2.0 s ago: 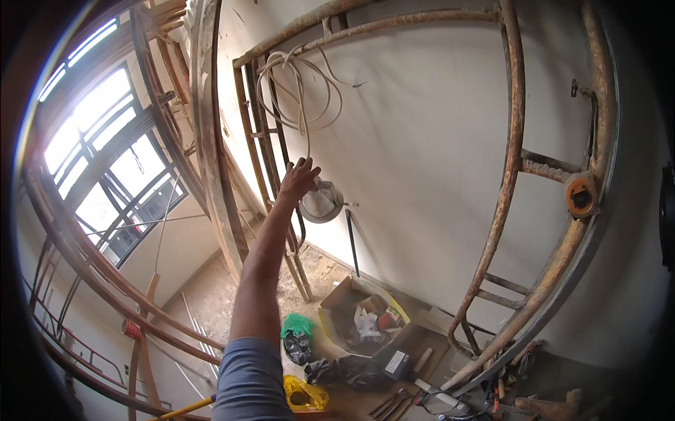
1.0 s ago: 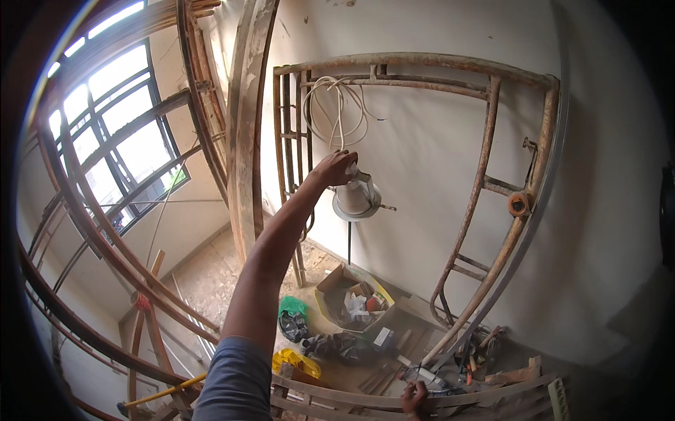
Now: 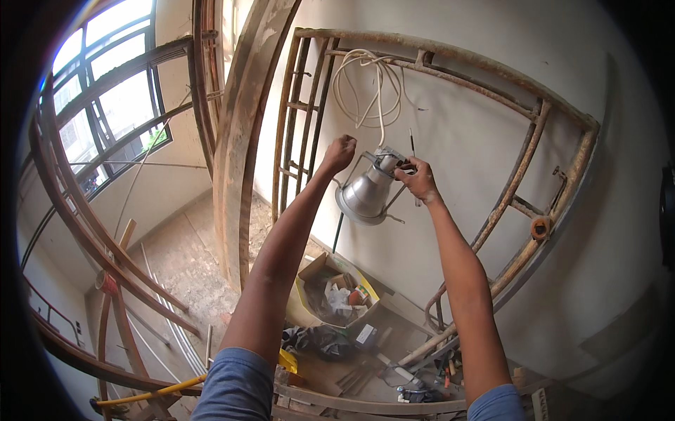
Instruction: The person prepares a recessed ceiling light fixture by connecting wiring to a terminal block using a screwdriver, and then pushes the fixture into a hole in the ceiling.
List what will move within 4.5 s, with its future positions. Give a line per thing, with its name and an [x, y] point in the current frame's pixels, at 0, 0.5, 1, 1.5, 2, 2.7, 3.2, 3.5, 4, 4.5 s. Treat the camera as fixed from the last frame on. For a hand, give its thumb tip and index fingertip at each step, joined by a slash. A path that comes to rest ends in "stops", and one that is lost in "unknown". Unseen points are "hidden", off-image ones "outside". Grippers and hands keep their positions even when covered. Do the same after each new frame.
silver recessed light fixture: [370, 189] [373, 187] [368, 193] [367, 196] [373, 199] [368, 200] [369, 200] [369, 199] [363, 197] [378, 226]
clear-handled screwdriver: [413, 154] [418, 161] [445, 245] [424, 156] [406, 157] [399, 159] [395, 160] [394, 161] [398, 176] [402, 191]
left hand: [355, 140]/[353, 142] [371, 149]/[374, 155] [383, 166]/[384, 163] [392, 173]/[384, 162] [396, 172]/[391, 166] [397, 171]/[395, 170] [395, 175]/[394, 176] [395, 177]/[394, 179] [391, 180]/[390, 180] [403, 216]/[400, 215]
right hand: [396, 171]/[398, 168] [410, 168]/[411, 159] [456, 257]/[453, 246] [428, 155]/[435, 149] [406, 156]/[414, 152] [386, 160]/[383, 159] [416, 164]/[408, 160] [406, 156]/[405, 153] [397, 165]/[397, 163] [401, 181]/[403, 177]

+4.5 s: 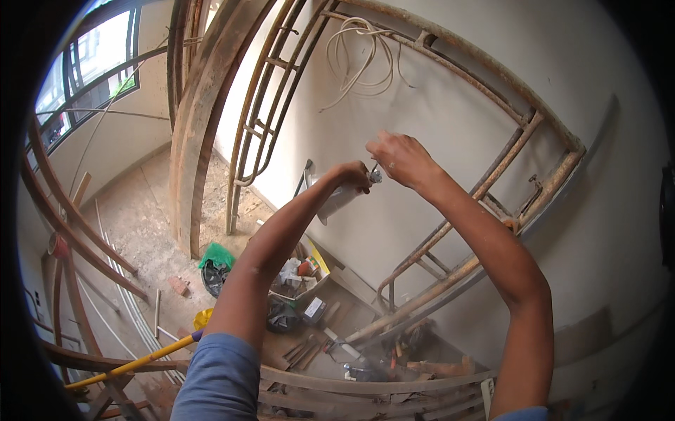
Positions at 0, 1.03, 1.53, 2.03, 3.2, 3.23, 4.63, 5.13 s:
silver recessed light fixture: [340, 197] [373, 411] hidden hidden outside outside outside outside
clear-handled screwdriver: [377, 164] outside hidden hidden hidden hidden hidden hidden
slatted wooden bench: [348, 396] [348, 396] [348, 396] hidden [379, 419] [384, 418] [352, 414] [353, 419]
left hand: [368, 189]/[365, 188] [403, 401]/[390, 379] [325, 375]/[321, 363] [339, 400]/[320, 377] outside outside outside outside
right hand: [377, 153]/[380, 150] outside outside outside [487, 415]/[480, 419] [489, 411]/[483, 414] [485, 402]/[476, 399] outside

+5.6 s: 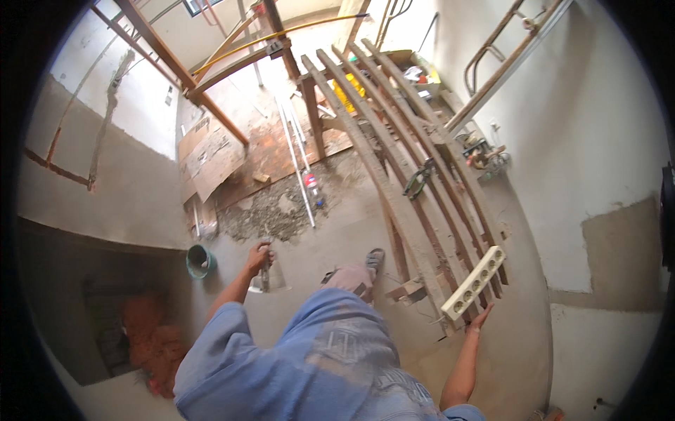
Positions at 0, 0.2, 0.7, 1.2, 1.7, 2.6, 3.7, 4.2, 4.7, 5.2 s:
silver recessed light fixture: [268, 272] [265, 269] hidden hidden hidden hidden hidden [285, 156] [288, 147] [339, 95]
slatted wooden bench: [406, 174] [416, 167] [442, 136] stops
left hand: [267, 248]/[270, 244] [262, 242]/[263, 234] [320, 118]/[321, 126] [408, 97]/[407, 105] [300, 183]/[299, 189] [240, 200]/[238, 203] [354, 180]/[352, 183] [296, 173]/[299, 178] [306, 156]/[309, 158] [352, 76]/[367, 71]
right hand: [493, 303]/[486, 303] [493, 301]/[488, 303] [503, 305]/[501, 309] [508, 339]/[505, 340] outside [277, 321]/[273, 320] [377, 256]/[380, 260] [312, 264]/[316, 267] [309, 253]/[309, 260] [396, 378]/[415, 379]

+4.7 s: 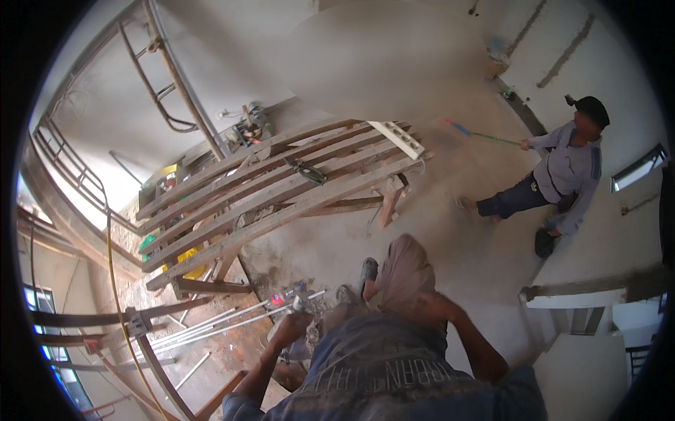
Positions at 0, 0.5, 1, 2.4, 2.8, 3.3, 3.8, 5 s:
silver recessed light fixture: [301, 337] [255, 277] [196, 274] [194, 102] [239, 62] [163, 11] [241, 47] outside
green-handled pliers: [307, 172] [307, 172] hidden [350, 153] [352, 153] [349, 143] [351, 146] [360, 125]
left hand: [311, 317]/[311, 315] [237, 260]/[228, 243] [210, 245]/[196, 240] [190, 75]/[193, 82] [232, 43]/[232, 48] [173, 5]/[171, 7] [236, 25]/[238, 29] outside
right hand: [416, 302]/[420, 304] [525, 202]/[522, 191] [364, 105]/[369, 101] [354, 165]/[362, 156] [356, 169]/[366, 163] [352, 168]/[358, 158] [354, 172]/[363, 164] [285, 33]/[288, 52]

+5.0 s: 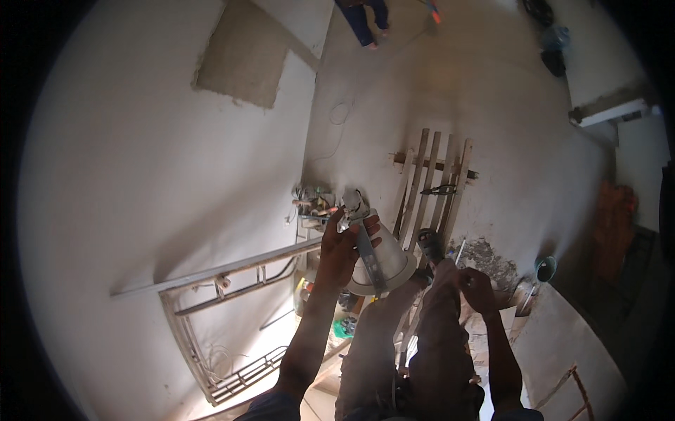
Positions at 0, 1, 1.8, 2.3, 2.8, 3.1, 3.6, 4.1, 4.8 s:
silver recessed light fixture: [374, 253] [375, 353] [336, 402] [336, 405] [338, 403] [341, 403] stops
clear-handled screwdriver: [460, 254] hidden [446, 353] [408, 362] stops
left hand: [355, 226]/[346, 207] [362, 291]/[377, 287] [347, 352]/[349, 358] [346, 354]/[349, 363] [351, 350]/[348, 359] [352, 351]/[349, 361] [357, 355]/[356, 364] stops
right hand: [456, 280]/[457, 277] [402, 333]/[399, 311] [470, 334]/[472, 336] [442, 342]/[445, 347] [443, 341]/[443, 345] [448, 338]/[447, 344] [449, 339]/[447, 348] [448, 350]/[445, 357] [438, 355]/[438, 356]

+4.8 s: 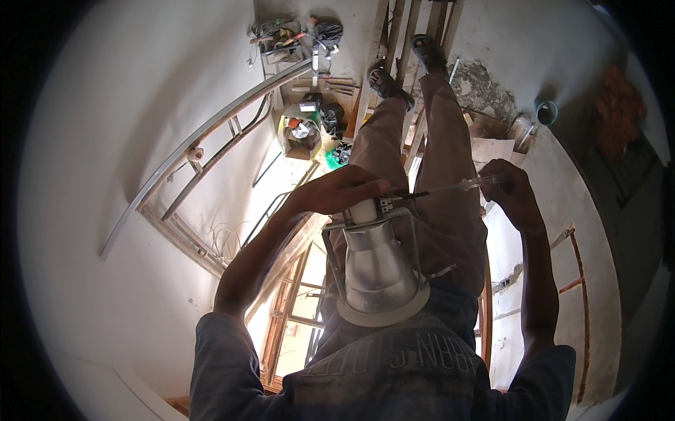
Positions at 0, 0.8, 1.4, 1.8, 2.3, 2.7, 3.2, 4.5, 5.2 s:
left hand: [384, 184]/[377, 198] [391, 187]/[381, 203] [389, 182]/[391, 194] [389, 180]/[387, 194] [380, 180]/[383, 195] [385, 181]/[385, 197] [390, 181]/[388, 198] [387, 180]/[387, 191] [391, 183]/[391, 188]
right hand: [484, 176]/[482, 177] [488, 177]/[486, 180] [488, 180]/[485, 183] [485, 185]/[484, 180] [485, 194]/[485, 188] [483, 194]/[482, 191] [487, 179]/[487, 189] [485, 190]/[481, 191] [481, 198]/[479, 195]

